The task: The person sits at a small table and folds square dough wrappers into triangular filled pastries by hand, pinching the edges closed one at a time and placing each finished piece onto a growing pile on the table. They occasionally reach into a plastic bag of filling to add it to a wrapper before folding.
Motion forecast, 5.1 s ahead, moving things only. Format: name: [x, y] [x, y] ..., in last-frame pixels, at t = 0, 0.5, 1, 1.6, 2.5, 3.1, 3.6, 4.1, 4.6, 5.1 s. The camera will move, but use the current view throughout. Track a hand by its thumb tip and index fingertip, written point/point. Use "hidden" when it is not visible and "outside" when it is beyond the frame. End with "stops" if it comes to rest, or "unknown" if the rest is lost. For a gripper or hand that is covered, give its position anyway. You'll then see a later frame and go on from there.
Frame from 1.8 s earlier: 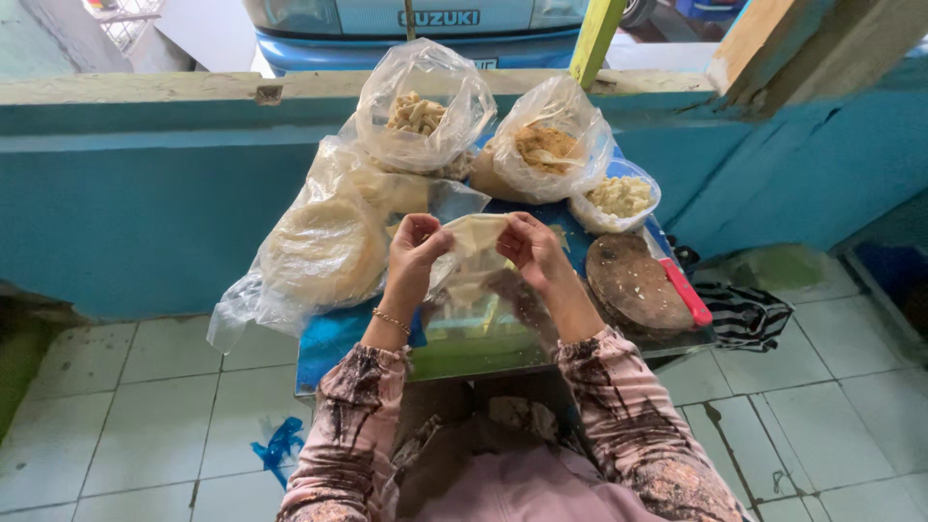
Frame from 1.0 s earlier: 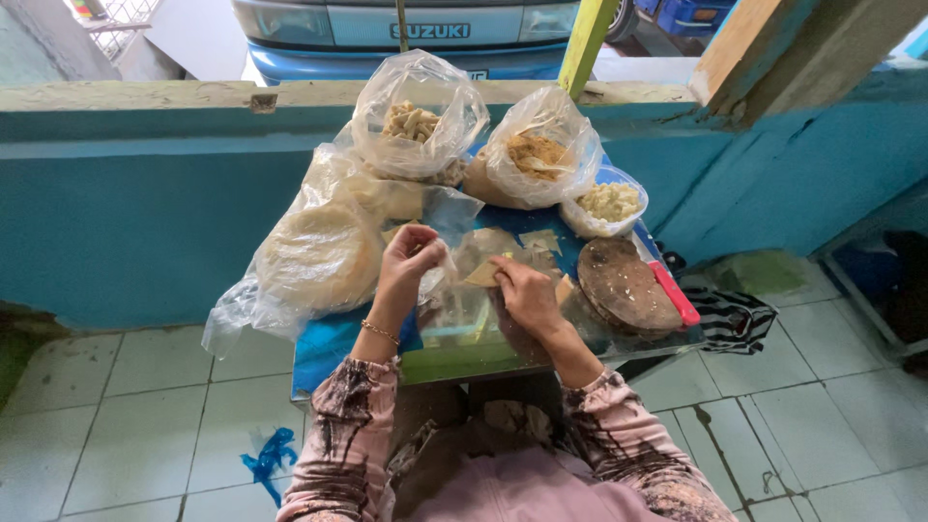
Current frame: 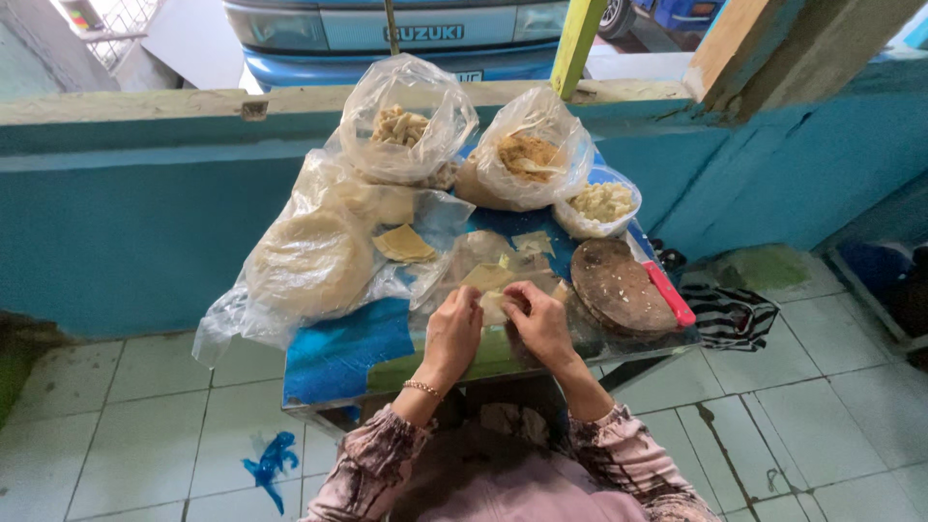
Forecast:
thin pale dough wrapper: [487, 276] [487, 276] [487, 276] [487, 276] [491, 287] [496, 322] [494, 325] [484, 323] [500, 331] [489, 289]
thin pale dough wrapper: [493, 306] [486, 328] [486, 322] [486, 315] [492, 334] [492, 334] [492, 334] [486, 339] [501, 341] [494, 302]
left hand: [479, 307]/[475, 294] [468, 342]/[470, 332] [437, 331]/[440, 323] [476, 353]/[479, 338] [474, 294]/[481, 285] [484, 322]/[481, 317] [478, 341]/[479, 337] [478, 351]/[486, 328] [480, 345]/[481, 335] [474, 307]/[475, 298]
right hand: [503, 304]/[508, 289] [515, 335]/[509, 326] [459, 340]/[466, 333] [523, 316]/[529, 314] [517, 278]/[510, 276] [509, 329]/[511, 317] [503, 314]/[504, 303] [494, 322]/[500, 314] [485, 312]/[493, 301] [479, 259]/[481, 254]

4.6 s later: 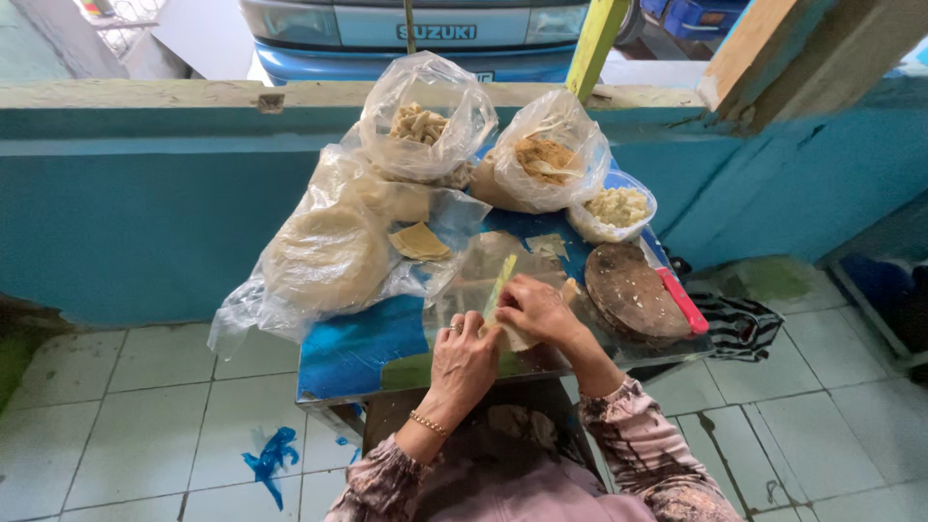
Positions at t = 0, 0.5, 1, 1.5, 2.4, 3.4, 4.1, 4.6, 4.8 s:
thin pale dough wrapper: [515, 332] [505, 291] [501, 289] stops
thin pale dough wrapper: [521, 342] [512, 303] hidden hidden hidden hidden hidden hidden hidden
stack of wedge-cut dough wrappers: [419, 242] [419, 242] [398, 237] [437, 229] hidden [405, 217] stops
thin pale dough wrapper: hidden hidden hidden hidden [444, 246] [462, 240] [465, 238] [471, 252] [496, 277]
thin pale dough wrapper: hidden hidden hidden hidden [440, 249] [458, 244] [459, 241] [461, 252] [443, 260]
left hand: [494, 346]/[495, 336] [488, 307]/[489, 298] [477, 294]/[474, 289] [464, 285]/[469, 280] [441, 256]/[445, 252] [459, 240]/[459, 235] [444, 240]/[451, 238] [443, 239]/[449, 241] [425, 235]/[433, 240]
right hand: [498, 312]/[506, 302] [492, 260]/[494, 254] [395, 243]/[406, 234] [443, 208]/[439, 209] [461, 257]/[459, 249] [479, 233]/[476, 229] [478, 231]/[475, 232] [484, 237]/[478, 233] [512, 256]/[507, 248]

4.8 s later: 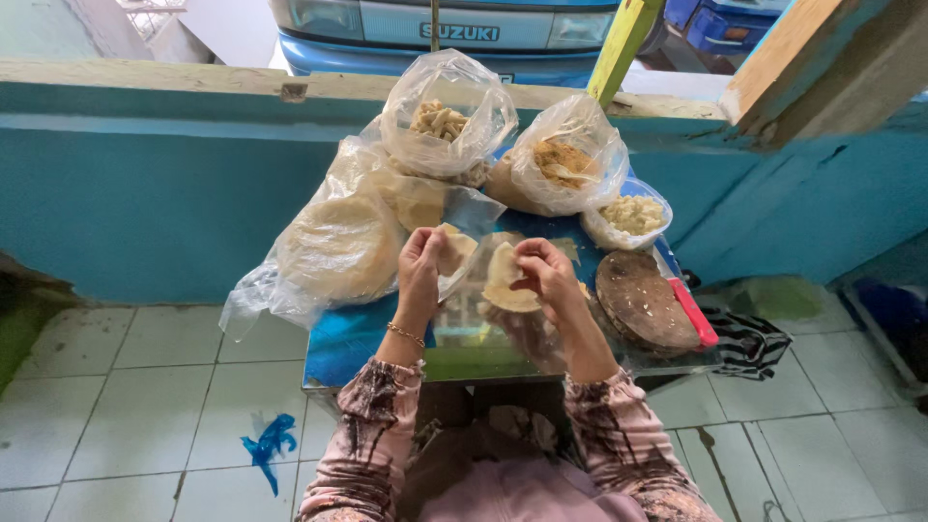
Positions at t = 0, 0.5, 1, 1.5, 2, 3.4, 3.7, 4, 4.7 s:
thin pale dough wrapper: [506, 277] [509, 316] [504, 314] [509, 311] stops
thin pale dough wrapper: [454, 257] [458, 251] [469, 259] [505, 326] [524, 351] [470, 406] [498, 422] [507, 358] [518, 375]
left hand: [438, 230]/[445, 236] [446, 239]/[444, 234] [459, 249]/[462, 244] [504, 299]/[511, 312] [506, 353]/[512, 349] [462, 413]/[469, 406] [487, 400]/[489, 402] [487, 346]/[491, 348] [511, 367]/[512, 354]
right hand: [523, 257]/[519, 250] [528, 320]/[521, 310] [525, 316]/[514, 296] [520, 309]/[516, 296] [543, 326]/[538, 325] [536, 360]/[531, 349] [538, 372]/[533, 365] [495, 388]/[517, 368] [530, 360]/[525, 355]

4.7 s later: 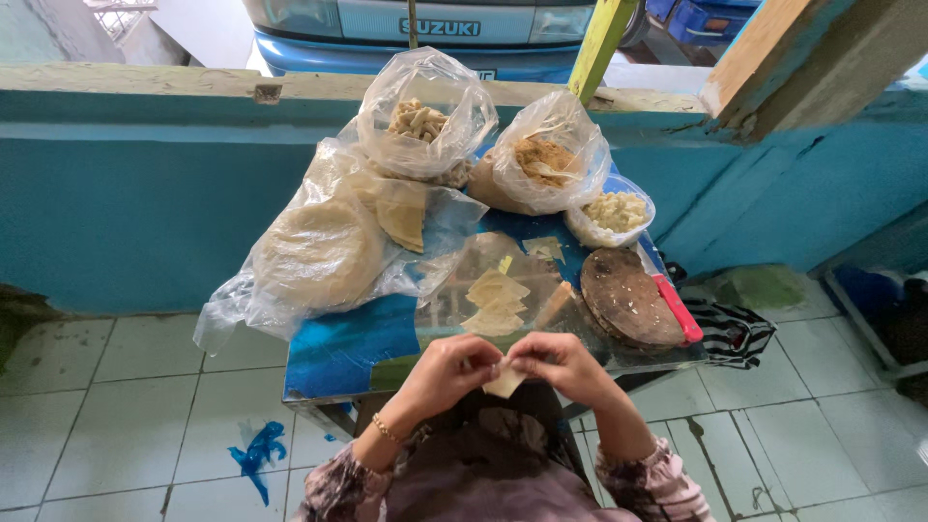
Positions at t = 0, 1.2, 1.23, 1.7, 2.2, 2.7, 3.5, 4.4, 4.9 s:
thin pale dough wrapper: [503, 380] [507, 333] [507, 333] [507, 333] [507, 333] [507, 333] [493, 326] [505, 328] [508, 327]
left hand: [496, 373]/[497, 360] [485, 352]/[493, 342] [485, 352]/[493, 343] [484, 351]/[492, 342] [484, 351]/[492, 337] [485, 353]/[494, 342] [477, 308]/[482, 301] [483, 311]/[478, 302] [489, 318]/[488, 318]
right hand: [516, 364]/[510, 360] [605, 235]/[601, 227] [606, 235]/[604, 227] [606, 237]/[605, 226] [525, 338]/[493, 316] [526, 284]/[484, 280] [535, 271]/[498, 245] [514, 309]/[523, 301] [583, 246]/[585, 229]

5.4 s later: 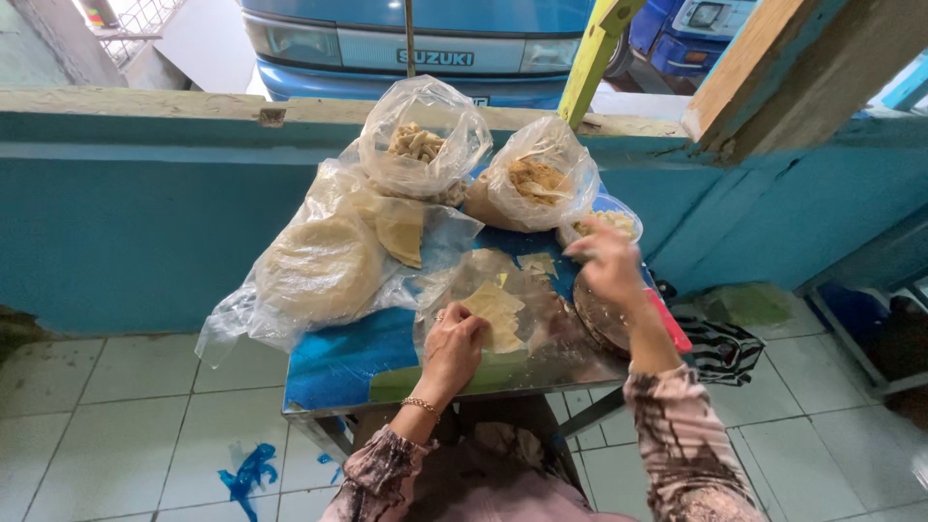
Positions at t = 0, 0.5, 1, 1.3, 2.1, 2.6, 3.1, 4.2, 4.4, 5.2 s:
small pale plastic spoon: [548, 190] [548, 190] [548, 190] [552, 193] [553, 184] [558, 192] [507, 328] [533, 264] [550, 186] [546, 189]
left hand: [480, 331]/[485, 327] [480, 334]/[484, 327] [482, 329]/[485, 324] [483, 332]/[486, 322] [480, 331]/[480, 321] [475, 323]/[474, 313] [479, 345]/[492, 329] [462, 335]/[461, 331] [471, 337]/[461, 335] [468, 331]/[464, 328]
right hand: [593, 263]/[574, 250] [519, 322]/[485, 290] [563, 243]/[587, 213] [569, 208]/[573, 204] [561, 173]/[563, 180] [565, 186]/[561, 191] [524, 325]/[523, 321] [553, 270]/[545, 273] [565, 188]/[565, 189] [512, 341]/[521, 336]

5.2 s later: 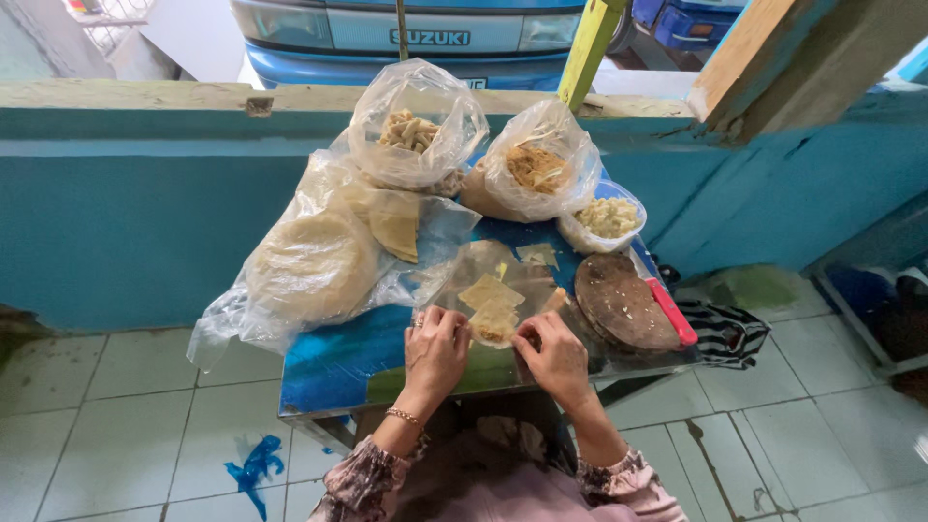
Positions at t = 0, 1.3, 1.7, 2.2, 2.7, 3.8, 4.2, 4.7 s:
thin pale dough wrapper: [493, 334] [484, 333] [479, 331] [479, 332] [473, 327] [494, 332] [496, 334] [501, 336]
left hand: [468, 328]/[464, 325] [460, 326]/[464, 325] [457, 328]/[463, 323] [459, 329]/[456, 323] [460, 326]/[456, 322] [479, 338]/[481, 338] [475, 337]/[481, 330] [475, 335]/[478, 327]
right hand: [514, 337]/[522, 331] [496, 339]/[494, 330] [493, 335]/[474, 316] [491, 333]/[472, 320] [473, 323]/[473, 312] [500, 350]/[503, 331] [512, 347]/[510, 337] [525, 340]/[524, 336]

